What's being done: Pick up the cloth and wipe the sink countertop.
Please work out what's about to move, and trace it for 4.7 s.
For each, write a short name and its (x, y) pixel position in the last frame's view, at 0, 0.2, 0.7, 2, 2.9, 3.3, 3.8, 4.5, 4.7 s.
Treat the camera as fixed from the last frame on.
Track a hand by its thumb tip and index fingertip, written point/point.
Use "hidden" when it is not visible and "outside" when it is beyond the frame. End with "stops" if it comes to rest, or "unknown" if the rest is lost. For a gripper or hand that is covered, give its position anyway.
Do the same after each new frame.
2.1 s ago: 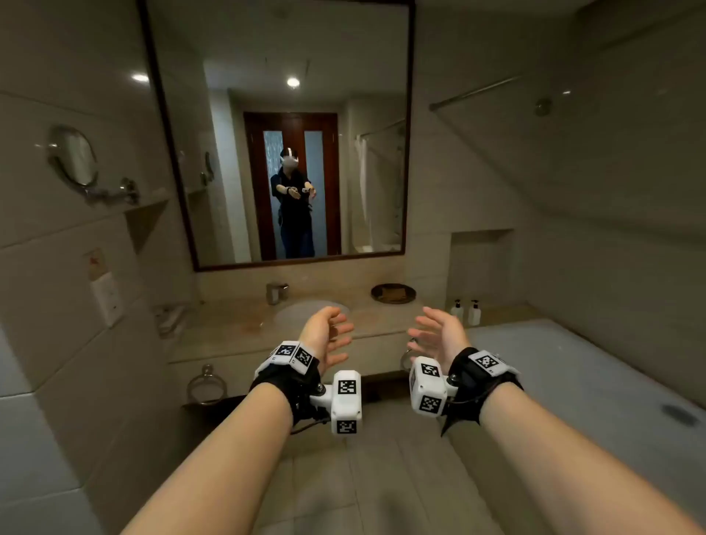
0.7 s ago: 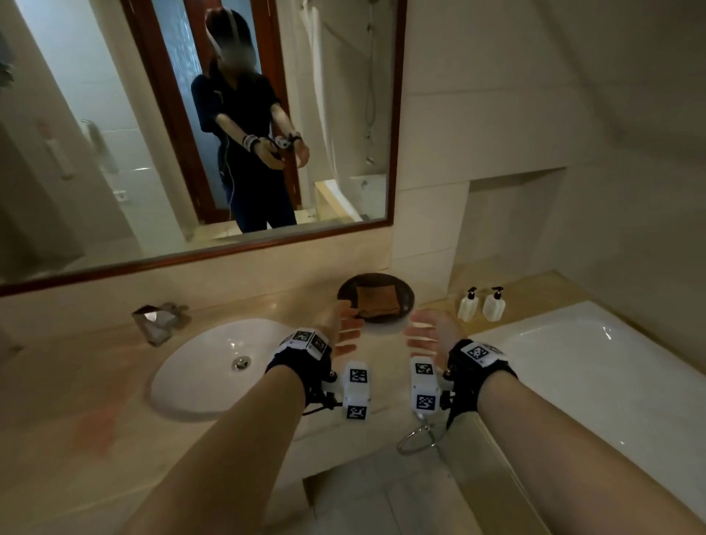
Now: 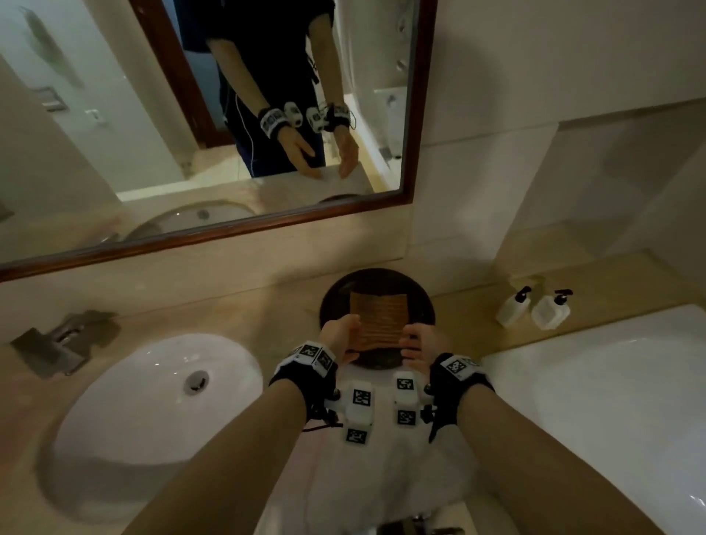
brown ribbed cloth: (378, 320) (378, 320) (379, 318) (369, 387) (381, 437) (374, 411) (351, 422) (329, 445) (329, 443)
left hand: (359, 318)/(367, 328) (354, 308)/(356, 310) (358, 317)/(343, 311) (351, 395)/(339, 365) (362, 465)/(360, 442) (352, 533)/(367, 531) outside/(312, 507) (347, 484)/(328, 440) (351, 481)/(329, 436)
right hand: (405, 327)/(399, 333) (401, 319)/(402, 318) (398, 314)/(403, 316) (384, 382)/(384, 380) (373, 472)/(369, 423) (352, 427)/(371, 398) (327, 444)/(340, 406) (319, 521)/(327, 451) (316, 511)/(322, 446)

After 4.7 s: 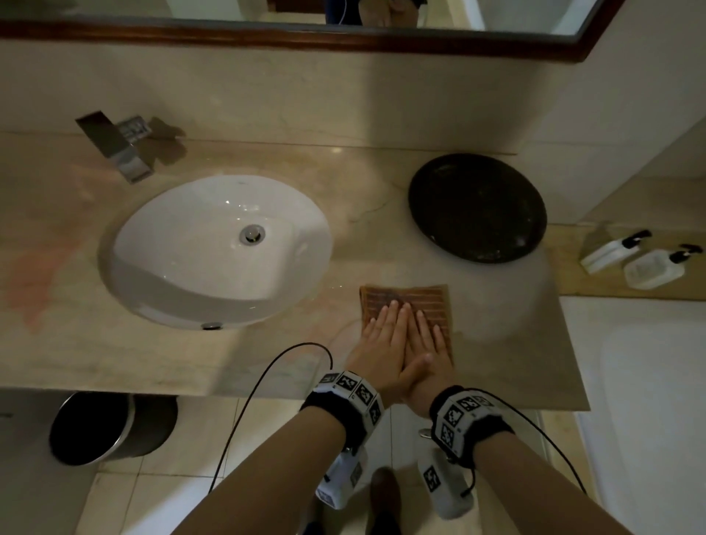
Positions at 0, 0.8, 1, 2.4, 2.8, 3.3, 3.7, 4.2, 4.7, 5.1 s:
brown ribbed cloth: (405, 314) (347, 341) (331, 338) (284, 339) (399, 300) (378, 281) (369, 266) (421, 299) (444, 327) (363, 336)
left hand: (430, 354)/(406, 308) (250, 383)/(221, 338) (247, 385)/(220, 338) (223, 393)/(219, 353) (290, 374)/(284, 334) (302, 373)/(293, 333) (302, 374)/(292, 334) (298, 377)/(292, 340) stops
right hand: (375, 374)/(402, 313) (304, 367)/(316, 322) (290, 370)/(304, 322) (246, 369)/(260, 322) (356, 314)/(376, 282) (337, 306)/(356, 262) (329, 288)/(346, 250) (374, 307)/(397, 275) (400, 338)/(421, 303) (323, 366)/(335, 318)

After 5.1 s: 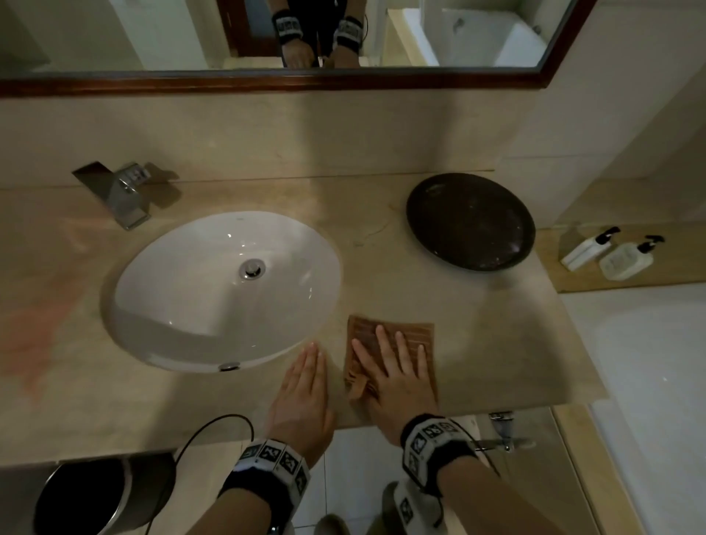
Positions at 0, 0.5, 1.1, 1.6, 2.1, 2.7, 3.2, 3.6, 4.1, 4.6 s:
brown ribbed cloth: (389, 355) (461, 338) (538, 337) (539, 337) (450, 319) (385, 270) (390, 303) (377, 261) (379, 256) (430, 322)
left hand: (329, 407)/(316, 368) (341, 404)/(325, 362) (403, 391)/(392, 347) (404, 395)/(393, 347) (400, 393)/(391, 349) (361, 380)/(353, 345) (360, 365)/(357, 317) (357, 376)/(348, 347) (353, 357)/(351, 359) (402, 341)/(395, 302)
right hand: (353, 391)/(358, 341) (414, 352)/(432, 322) (488, 347)/(504, 320) (503, 355)/(507, 316) (419, 344)/(420, 302) (355, 295)/(358, 258) (358, 336)/(362, 298) (347, 284)/(352, 251) (354, 281)/(355, 244) (398, 347)/(399, 305)

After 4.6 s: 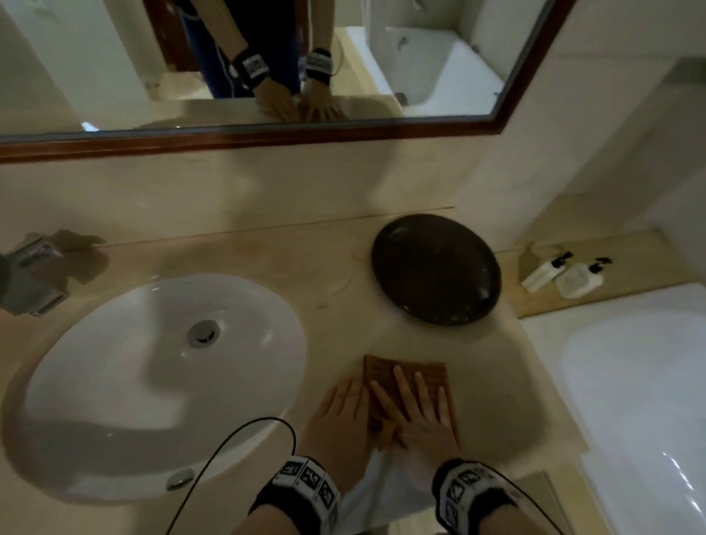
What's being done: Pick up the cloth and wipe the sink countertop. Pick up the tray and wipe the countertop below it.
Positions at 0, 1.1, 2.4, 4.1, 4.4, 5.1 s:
brown ribbed cloth: (408, 397) (463, 365) (447, 305) hidden hidden hidden
dark round tray: (436, 269) (436, 269) (457, 221) (457, 223) (457, 223) hidden
left hand: (381, 430)/(369, 377) (424, 310)/(424, 327) (421, 230)/(425, 235) (411, 232)/(418, 234) (411, 231)/(419, 232) unknown
right hand: (377, 432)/(374, 380) (429, 399)/(431, 355) (412, 316)/(423, 283) unknown

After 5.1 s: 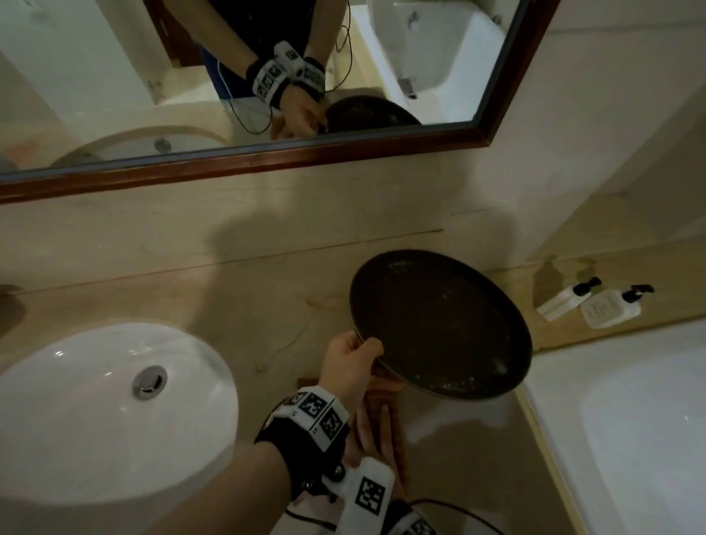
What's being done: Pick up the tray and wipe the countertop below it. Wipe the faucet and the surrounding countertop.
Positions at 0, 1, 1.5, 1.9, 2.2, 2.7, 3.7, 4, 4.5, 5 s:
brown ribbed cloth: hidden hidden hidden hidden (272, 293) (267, 286) (169, 291) (163, 295) (109, 300) (170, 293)

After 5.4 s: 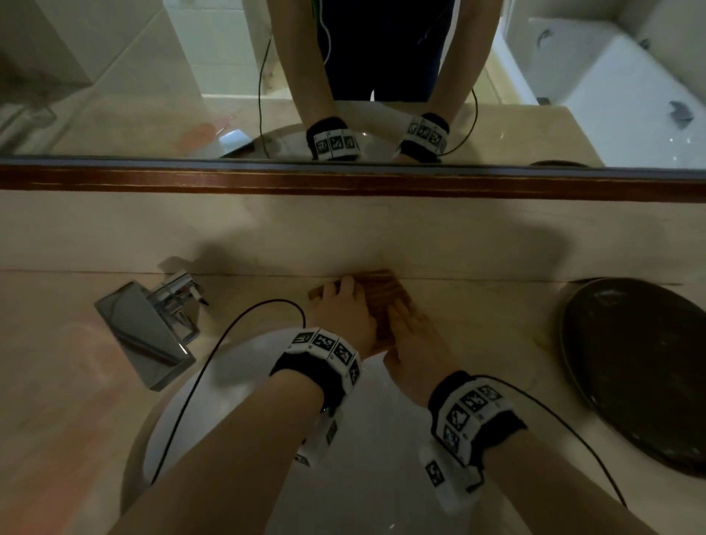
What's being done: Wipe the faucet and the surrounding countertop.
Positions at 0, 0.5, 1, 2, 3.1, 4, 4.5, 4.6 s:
brown ribbed cloth: (373, 303) (370, 300) (322, 294) (294, 303) (302, 317) (234, 325) (176, 364) (171, 371)
left hand: (367, 313)/(354, 284) (375, 323)/(372, 278) (326, 312)/(321, 276) (227, 389)/(227, 348) (206, 400)/(203, 343) (197, 406)/(202, 342) (155, 403)/(153, 348) (135, 407)/(141, 355)
right hand: (385, 344)/(389, 300) (369, 322)/(380, 284) (326, 308)/(331, 281) (270, 352)/(270, 291) (287, 372)/(296, 305) (223, 394)/(207, 347) (150, 445)/(171, 370) (146, 456)/(143, 379)

